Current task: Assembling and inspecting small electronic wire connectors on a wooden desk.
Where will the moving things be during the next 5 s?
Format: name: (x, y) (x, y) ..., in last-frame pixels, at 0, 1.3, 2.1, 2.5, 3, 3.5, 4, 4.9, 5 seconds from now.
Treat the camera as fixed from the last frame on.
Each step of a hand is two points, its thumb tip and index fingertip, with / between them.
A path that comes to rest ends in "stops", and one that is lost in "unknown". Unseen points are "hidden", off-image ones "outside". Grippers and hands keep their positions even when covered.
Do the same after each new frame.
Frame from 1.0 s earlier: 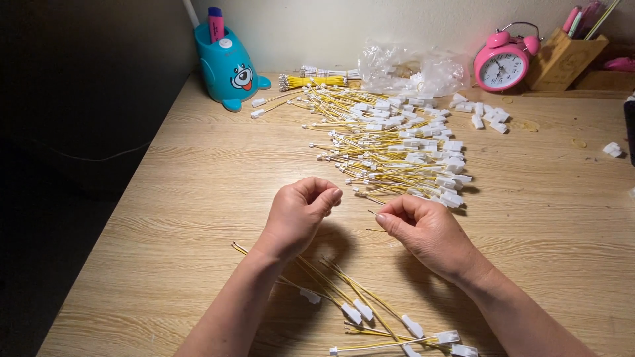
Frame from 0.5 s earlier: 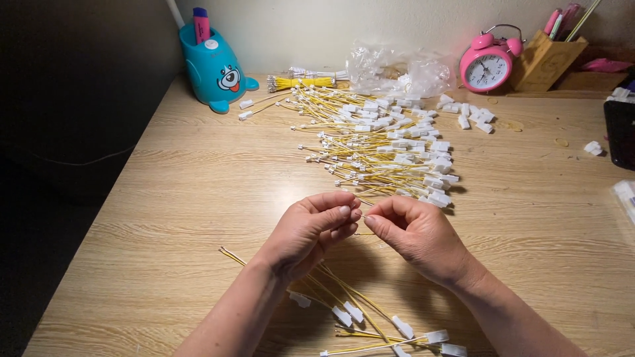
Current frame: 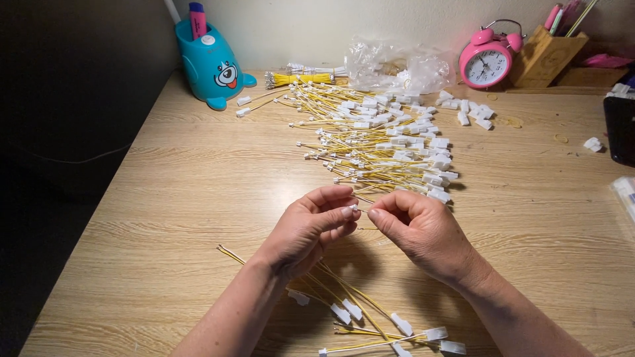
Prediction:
small white connector housing: (353, 208) (360, 216) (363, 224) (364, 223) (364, 215) (357, 206) (358, 205) (361, 210) (361, 210)
yellow wire pair with white plug: (365, 213) (370, 218) (370, 225) (370, 225) (371, 210) stops
left hand: (351, 209)/(351, 191) (360, 220)/(358, 199) (364, 229)/(365, 205) (365, 227)/(367, 205) (365, 217)/(366, 215) (356, 205)/(358, 208) (356, 204)/(361, 207) (359, 209)/(365, 212) (359, 209)/(366, 212)
right hand: (372, 212)/(369, 212) (374, 216)/(375, 224) (373, 223)/(376, 231) (371, 223)/(373, 230) (375, 210)/(367, 211) (377, 206)/(376, 208) (373, 210)/(379, 214) (375, 211)/(386, 216) (373, 212)/(384, 217)

